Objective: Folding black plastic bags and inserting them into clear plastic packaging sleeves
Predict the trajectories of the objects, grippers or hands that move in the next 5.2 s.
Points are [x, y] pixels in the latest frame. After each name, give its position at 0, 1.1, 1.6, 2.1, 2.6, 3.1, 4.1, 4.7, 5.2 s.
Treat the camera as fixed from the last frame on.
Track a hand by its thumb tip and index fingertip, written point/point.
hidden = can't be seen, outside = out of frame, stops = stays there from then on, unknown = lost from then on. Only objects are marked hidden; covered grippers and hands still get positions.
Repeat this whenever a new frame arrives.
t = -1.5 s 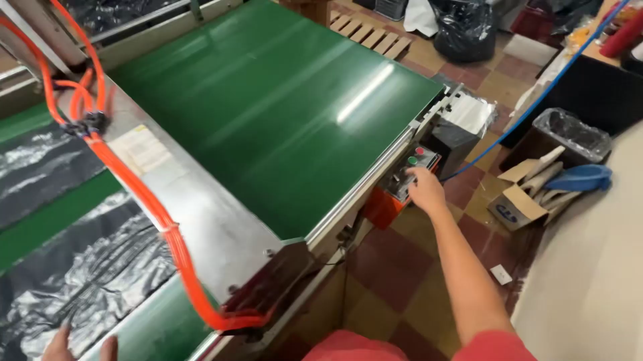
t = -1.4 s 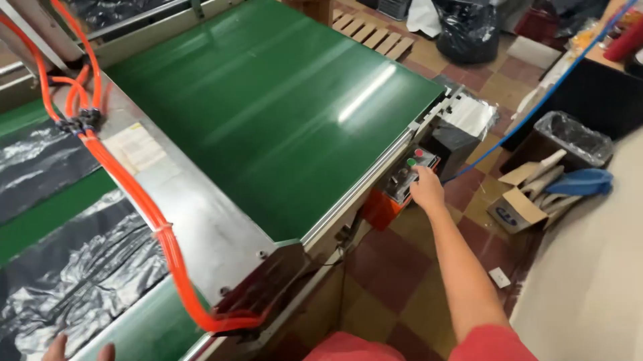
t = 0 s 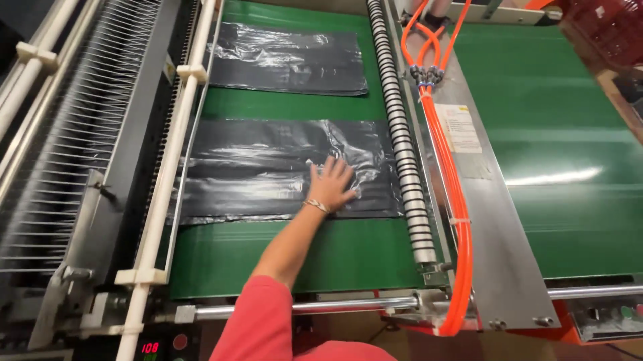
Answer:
left hand: [356, 193]/[351, 171] [306, 340]/[303, 307] [352, 360]/[352, 344] outside outside outside outside outside outside

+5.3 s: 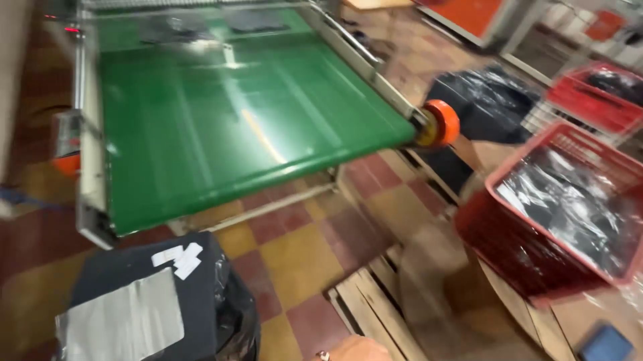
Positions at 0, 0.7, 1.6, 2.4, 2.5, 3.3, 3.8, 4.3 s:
left hand: outside [277, 243]/[277, 247] [273, 194]/[273, 193] [250, 174]/[249, 173] [236, 174]/[234, 171] [194, 172]/[191, 171] [194, 173]/[191, 173] [227, 149]/[225, 150]
right hand: [431, 337]/[432, 325] [314, 245]/[311, 245] [284, 172]/[281, 173] [287, 172]/[279, 156] [286, 177]/[278, 156] [290, 181]/[283, 164] [289, 180]/[281, 163] [286, 140]/[284, 135]

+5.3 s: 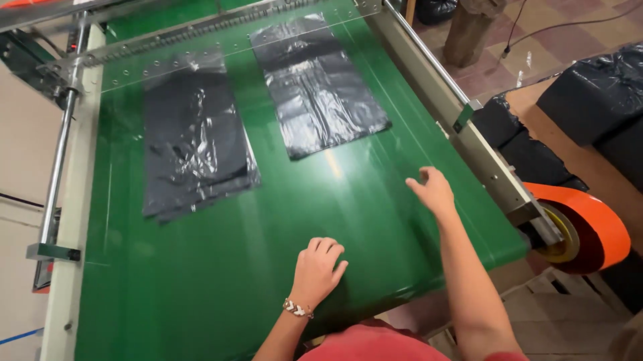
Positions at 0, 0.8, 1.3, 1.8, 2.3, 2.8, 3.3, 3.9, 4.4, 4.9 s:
black plastic bag stack: [320, 88] [352, 160] [349, 158] [351, 214] [358, 197] [360, 198] [369, 215] [365, 206] [357, 207] [371, 231]
left hand: [344, 262]/[341, 253] [365, 269]/[342, 250] [323, 244]/[325, 245] [318, 304]/[309, 319] [320, 247]/[309, 241] [300, 196]/[292, 205] [308, 207]/[306, 201] [308, 188]/[287, 174] [307, 190]/[335, 193] [289, 219]/[301, 218]
right hand: [408, 180]/[421, 171] [413, 195]/[428, 192] [425, 188]/[421, 178] unknown

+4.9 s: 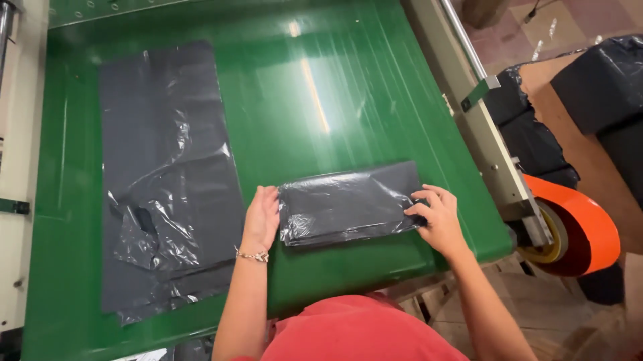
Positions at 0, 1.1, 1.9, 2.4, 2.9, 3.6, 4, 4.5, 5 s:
black plastic bag stack: [350, 206] [361, 216] [391, 212] stops
black plastic bag stack: [169, 180] [169, 180] [169, 180] [169, 175] [165, 184] [148, 178] [161, 171] [159, 177] [148, 204]
left hand: [261, 187]/[276, 185] [333, 264]/[327, 265] [304, 218]/[297, 200] [134, 253]/[116, 253] [159, 276]/[134, 252] [135, 292]/[113, 271] [115, 281]/[117, 276] [139, 295]/[116, 276] [79, 300]/[85, 304]
right hand: [411, 218]/[408, 214] [335, 265]/[333, 241] [389, 236]/[394, 224] [225, 231]/[256, 216] [226, 234]/[248, 222] [187, 225]/[208, 199] [211, 229]/[246, 211] [193, 227]/[208, 219] [203, 248]/[204, 234]

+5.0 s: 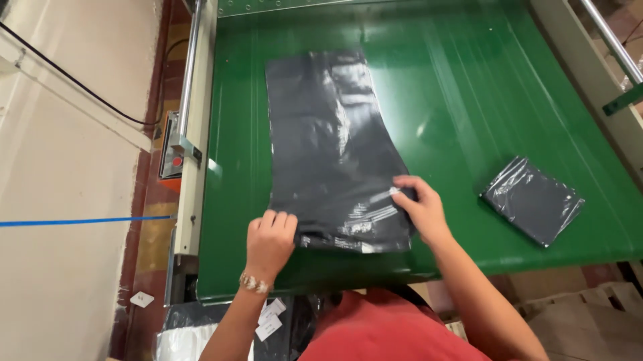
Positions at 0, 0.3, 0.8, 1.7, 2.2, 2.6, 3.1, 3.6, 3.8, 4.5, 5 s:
black plastic bag stack: [332, 155] [348, 173] [335, 138] [338, 135] [339, 155] [337, 155] [337, 160] [356, 202] [369, 197] [423, 189] [530, 200]
left hand: [286, 223]/[289, 229] [291, 256]/[307, 243] [270, 84]/[290, 100] [318, 113]/[328, 118] [264, 139]/[290, 143] [351, 144]/[345, 121] [308, 200]/[293, 163] [333, 202]/[338, 211] [337, 189]/[332, 193] [422, 176]/[417, 167] [521, 170]/[503, 167]
right hand: [393, 195]/[395, 183] [429, 234]/[414, 217] [374, 105]/[376, 108] [359, 88]/[364, 78] [391, 149]/[386, 148] [326, 143]/[328, 114] [371, 146]/[378, 118] [370, 237]/[376, 248] [392, 204]/[385, 207] [444, 204]/[473, 180] [557, 206]/[571, 196]

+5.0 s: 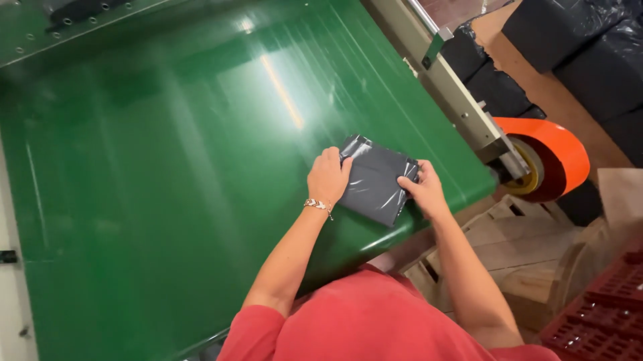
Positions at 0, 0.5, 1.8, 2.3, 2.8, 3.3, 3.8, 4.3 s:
black plastic bag stack: hidden hidden [212, 277] [226, 283] [252, 249] [248, 237] outside outside
black plastic bag stack: [376, 180] [380, 183] [242, 240] [205, 282] [238, 255] [236, 243] outside outside
left hand: [352, 159]/[337, 159] [369, 164]/[351, 151] [172, 267]/[169, 265] [176, 280]/[163, 261] outside outside outside outside
right hand: [398, 180]/[408, 165] [396, 176]/[402, 135] [241, 224]/[234, 217] [206, 265]/[171, 230] [232, 241]/[235, 234] [234, 237]/[236, 228] outside outside

